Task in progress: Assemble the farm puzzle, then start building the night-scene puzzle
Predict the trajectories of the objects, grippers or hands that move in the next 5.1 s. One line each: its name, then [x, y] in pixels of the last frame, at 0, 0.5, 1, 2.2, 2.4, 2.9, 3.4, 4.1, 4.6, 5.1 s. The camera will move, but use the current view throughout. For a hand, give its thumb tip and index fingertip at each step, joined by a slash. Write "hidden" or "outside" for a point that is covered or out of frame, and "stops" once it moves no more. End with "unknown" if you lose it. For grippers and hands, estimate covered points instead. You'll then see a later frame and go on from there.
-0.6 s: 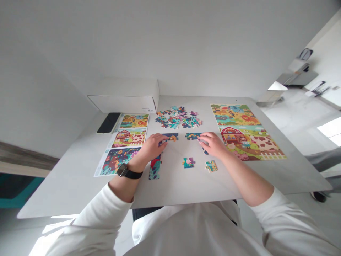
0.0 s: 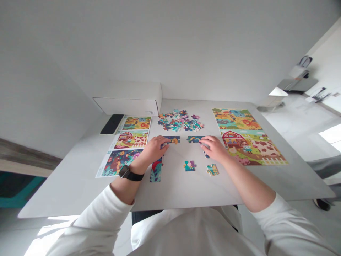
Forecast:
right hand: [201, 145]/[197, 142] [202, 145]/[198, 142] [202, 144]/[198, 141] [200, 129]/[202, 126] [201, 129]/[201, 126] [200, 122]/[204, 121] [204, 122]/[204, 121] [204, 127]/[203, 125] [205, 121]/[200, 121] [193, 127]/[191, 126]

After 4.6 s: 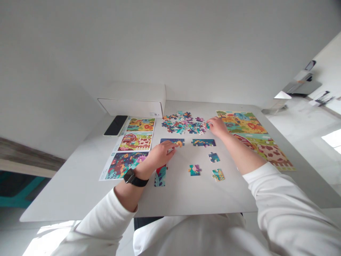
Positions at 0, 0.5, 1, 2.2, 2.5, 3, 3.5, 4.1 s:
teal puzzle piece: hidden hidden hidden [183, 131] [185, 129] [188, 130] [177, 136] [181, 141]
left hand: [174, 150]/[179, 147] [174, 150]/[179, 148] [174, 150]/[179, 149] [175, 151]/[179, 149] [174, 151]/[179, 148] [174, 149]/[178, 147] [175, 141]/[171, 144] [181, 146]/[176, 149]
right hand: [210, 124]/[205, 123] [198, 130]/[196, 128] [185, 134]/[180, 129] [185, 135]/[185, 130] [187, 129]/[187, 126] [187, 128]/[187, 125] [177, 131]/[177, 129] [186, 142]/[188, 146]

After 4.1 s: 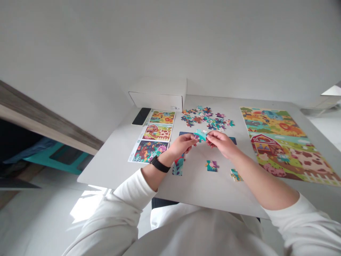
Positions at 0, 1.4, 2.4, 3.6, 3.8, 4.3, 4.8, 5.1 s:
teal puzzle piece: [200, 135] [202, 136] [203, 142] [204, 142] [204, 142] [205, 142] [202, 138] [202, 137]
right hand: [206, 137]/[207, 140] [208, 135]/[209, 140] [208, 136]/[206, 141] [206, 139]/[206, 136] [206, 139]/[206, 136] [208, 136]/[206, 135] [207, 145]/[203, 139] [207, 144]/[204, 140]

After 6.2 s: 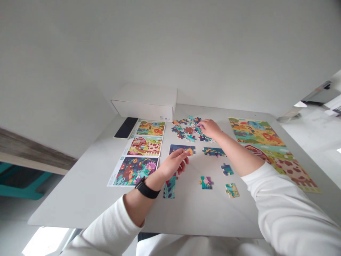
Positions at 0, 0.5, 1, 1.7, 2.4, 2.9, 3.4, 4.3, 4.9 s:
right hand: [201, 127]/[197, 125] [205, 125]/[201, 123] [202, 126]/[199, 123] [200, 134]/[198, 129] [197, 130]/[197, 126] [178, 133]/[176, 130] [185, 133]/[185, 124] [195, 131]/[195, 128] [201, 128]/[198, 126]

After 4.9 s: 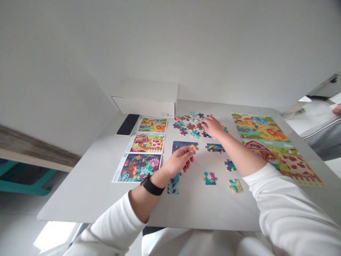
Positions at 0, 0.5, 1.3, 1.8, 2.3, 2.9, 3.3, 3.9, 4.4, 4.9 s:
purple and pink puzzle piece: hidden hidden [218, 122] [218, 122] [217, 121] [217, 121] [219, 119] [227, 170] [220, 163] [238, 149]
left hand: [196, 152]/[193, 155] [197, 151]/[193, 156] [197, 152]/[193, 155] [197, 151]/[193, 156] [196, 151]/[192, 155] [194, 148]/[191, 153] [208, 170]/[209, 170] [219, 172]/[215, 171] [214, 165]/[210, 167] [220, 178]/[221, 176]
right hand: [203, 124]/[200, 122] [210, 134]/[207, 132] [215, 133]/[215, 127] [211, 134]/[207, 130] [220, 124]/[216, 119] [217, 124]/[218, 123] [221, 119]/[223, 118] [224, 162]/[219, 153] [222, 162]/[220, 157] [240, 149]/[239, 144]

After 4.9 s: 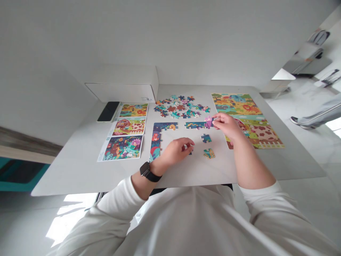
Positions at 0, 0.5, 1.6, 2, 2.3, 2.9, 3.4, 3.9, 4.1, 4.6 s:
purple and pink puzzle piece: [209, 122] [208, 126] [204, 127] [203, 127] [211, 122] [207, 132] stops
left hand: [192, 148]/[194, 147] [204, 154]/[207, 147] [211, 155]/[212, 148] [210, 156]/[212, 148] [210, 156]/[212, 148] [211, 157]/[213, 150] [211, 158]/[213, 150] [196, 144]/[200, 138] [199, 149]/[204, 144] [207, 161]/[210, 152]
right hand: [211, 122]/[212, 119] [212, 125]/[210, 123] [206, 127]/[207, 125] [206, 128]/[206, 125] [215, 122]/[213, 120] [210, 131]/[209, 129] stops

